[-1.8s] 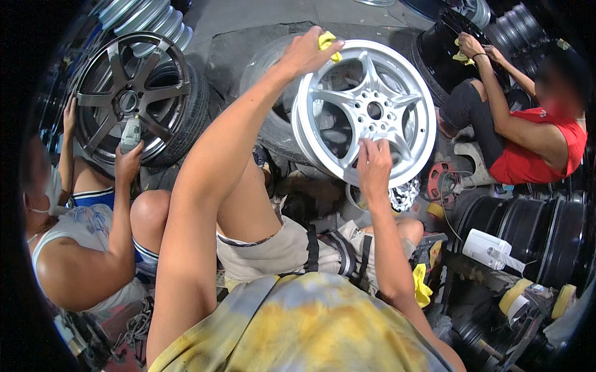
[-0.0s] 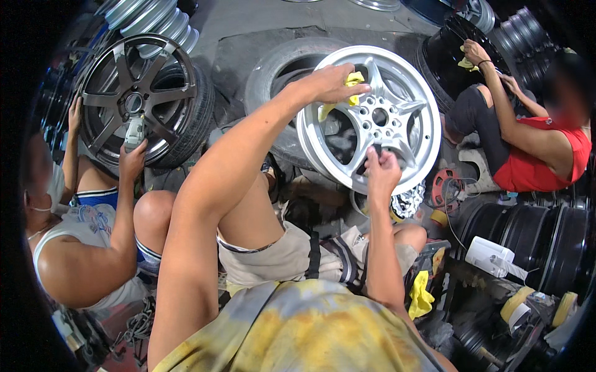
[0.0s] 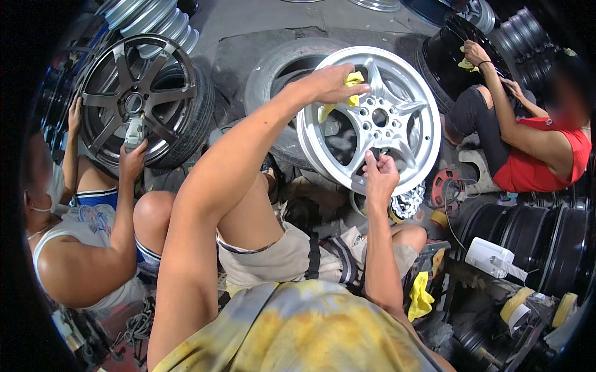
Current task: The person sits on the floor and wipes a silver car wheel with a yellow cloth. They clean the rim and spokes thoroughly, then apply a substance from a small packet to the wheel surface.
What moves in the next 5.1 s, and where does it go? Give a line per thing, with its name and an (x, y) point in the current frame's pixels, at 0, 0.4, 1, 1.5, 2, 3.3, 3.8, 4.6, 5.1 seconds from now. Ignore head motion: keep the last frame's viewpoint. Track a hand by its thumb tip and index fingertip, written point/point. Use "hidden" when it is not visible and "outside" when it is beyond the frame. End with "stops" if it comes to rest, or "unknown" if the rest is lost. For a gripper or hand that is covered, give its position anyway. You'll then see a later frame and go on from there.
yellow cloth: (350, 86) (353, 90) (372, 138) (314, 103) (290, 91) (294, 82) (309, 132) (317, 62) (315, 61)
small dark sandpaper piece: (375, 153) (374, 153) (406, 156) hidden hidden hidden (417, 144) hidden hidden
left hand: (371, 90)/(346, 80) (375, 96)/(348, 88) (357, 151)/(369, 142) (297, 110)/(304, 107) (284, 97)/(289, 91) (296, 83)/(290, 80) (323, 111)/(308, 116) (331, 68)/(310, 63) (327, 69)/(307, 64)
right hand: (372, 149)/(373, 153) (368, 151)/(371, 157) (404, 155)/(408, 158) (373, 141)/(374, 138) (365, 170)/(361, 163) (408, 158)/(406, 158) (414, 145)/(414, 153) (368, 155)/(369, 144) (365, 153)/(365, 141)

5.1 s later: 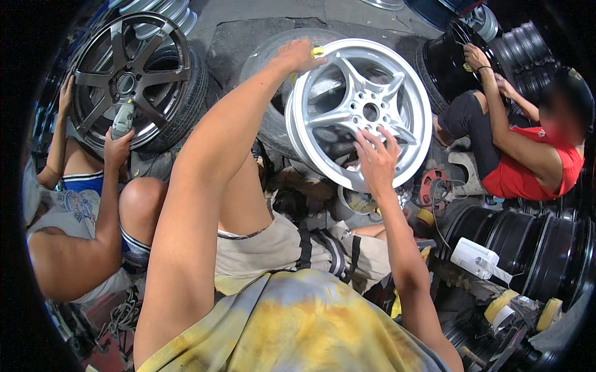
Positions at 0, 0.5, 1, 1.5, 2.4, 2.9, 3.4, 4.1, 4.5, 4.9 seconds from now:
yellow cloth: (317, 52) (316, 56) (315, 58) (317, 58) (365, 132) (368, 138) (327, 68) (309, 67) stops
small dark sandpaper piece: hidden hidden hidden (366, 146) (401, 183) (400, 191) (392, 182) (379, 162) (371, 160) (373, 160)
left hand: (328, 61)/(307, 54) (327, 63)/(307, 60) (327, 67)/(308, 64) (328, 68)/(311, 64) (358, 140)/(362, 127) (361, 148)/(367, 133) (344, 64)/(334, 53) (332, 45)/(312, 39) (333, 43)/(311, 39) (326, 44)/(308, 40)
right hand: (360, 148)/(360, 136) (319, 137)/(322, 129) (384, 166)/(381, 154) (376, 164)/(367, 147) (397, 180)/(398, 182) (399, 185)/(400, 189) (388, 183)/(393, 185) (376, 156)/(380, 158) (367, 151)/(375, 155) (367, 150)/(375, 155)

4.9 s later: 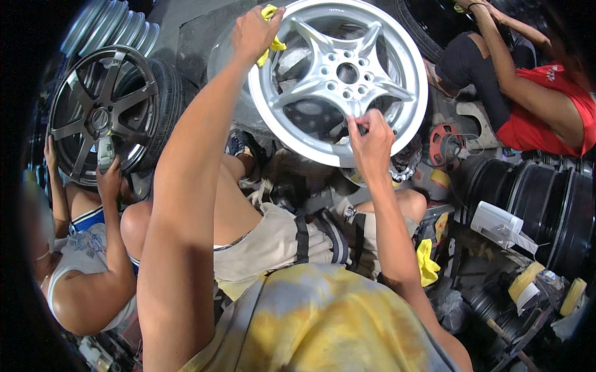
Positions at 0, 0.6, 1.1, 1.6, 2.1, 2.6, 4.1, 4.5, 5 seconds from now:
yellow cloth: (272, 39) (273, 39) (267, 39) (268, 39) (271, 38) (266, 42) (321, 43) (293, 41) (278, 40)
left hand: (279, 13)/(261, 16) (286, 11)/(263, 15) (284, 13)/(262, 17) (285, 11)/(262, 16) (286, 11)/(263, 15) (284, 13)/(261, 17) (324, 43)/(322, 27) (296, 24)/(294, 17) (280, 26)/(278, 20)
right hand: (352, 117)/(362, 121) (352, 117)/(361, 122) (351, 119)/(360, 123) (348, 116)/(358, 118) (349, 116)/(360, 120) (349, 118)/(359, 122) (352, 132)/(354, 127) (351, 119)/(352, 114) (353, 121)/(354, 117)

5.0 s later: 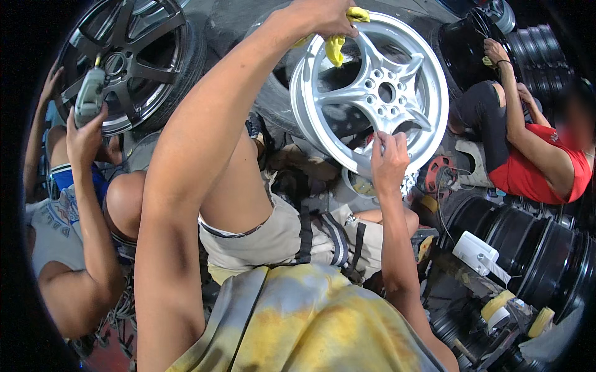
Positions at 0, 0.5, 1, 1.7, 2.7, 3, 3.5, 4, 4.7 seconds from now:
yellow cloth: (339, 39) (338, 43) (334, 44) (340, 47) (358, 93) (361, 111) (367, 116) (342, 67) (361, 81)
small dark sandpaper piece: (382, 144) (380, 138) (378, 131) (381, 139) (379, 131) (403, 167) (397, 174) (398, 168) (417, 200)
left hand: (348, 27)/(344, 20) (349, 35)/(338, 24) (346, 36)/(337, 25) (350, 40)/(338, 27) (366, 93)/(365, 79) (365, 117)/(370, 105) (369, 126)/(380, 111) (351, 66)/(350, 52) (378, 114)/(383, 100)
right hand: (378, 134)/(380, 131) (378, 136)/(380, 131) (376, 131)/(376, 125) (379, 134)/(382, 131) (377, 131)/(380, 128) (398, 165)/(402, 166) (391, 170)/(397, 174) (396, 162)/(399, 161) (413, 194)/(414, 194)

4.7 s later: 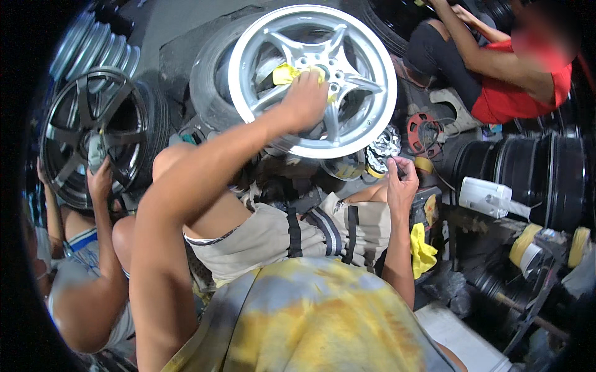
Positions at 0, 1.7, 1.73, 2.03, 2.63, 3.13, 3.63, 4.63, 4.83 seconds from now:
yellow cloth: (293, 75) (332, 94) (333, 93) (344, 131) (368, 145) (420, 269) (426, 255) (413, 244) (413, 244)
left hand: (321, 98)/(322, 83) (273, 61)/(266, 59) (272, 61)/(264, 60) (249, 53)/(239, 53) (287, 76)/(277, 75) (312, 139)/(307, 105) (322, 147)/(315, 121) (333, 234)/(329, 223) (336, 230)/(334, 220)
right hand: (390, 159)/(392, 160) (317, 111)/(314, 107) (317, 110)/(314, 107) (339, 143)/(342, 139) (369, 153)/(379, 152) (429, 264)/(434, 265) (427, 248)/(435, 250) (418, 202)/(432, 187) (424, 198)/(434, 187)

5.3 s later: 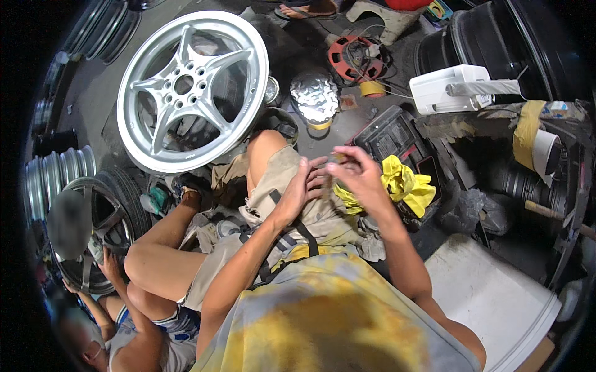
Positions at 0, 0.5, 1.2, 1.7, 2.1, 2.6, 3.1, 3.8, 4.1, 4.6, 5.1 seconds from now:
yellow paper packet with paste: (339, 160) (299, 193) (239, 187) (95, 71) (113, 78) (114, 107) (121, 101) (135, 92) (134, 95) (142, 99) (141, 99)
small metal blade tool: hidden (340, 174) (352, 168) (382, 174) (248, 102) (167, 118) (172, 113) (186, 106) (200, 86) (203, 84) (213, 87)
left hand: (301, 158)/(325, 161) (264, 164)/(318, 177) (234, 195)/(247, 184) (93, 75)/(104, 65) (116, 84)/(129, 74) (117, 111)/(134, 101) (126, 106)/(142, 97) (139, 96)/(153, 88) (136, 104)/(150, 91) (142, 110)/(155, 96) (143, 109)/(155, 98)
right hand: (330, 168)/(335, 151) (336, 171)/(338, 176) (345, 169)/(348, 168) (383, 155)/(383, 158) (257, 111)/(255, 104) (176, 124)/(166, 112) (176, 116)/(170, 107) (191, 110)/(192, 107) (208, 97)/(194, 79) (209, 92)/(185, 72) (220, 98)/(197, 78)

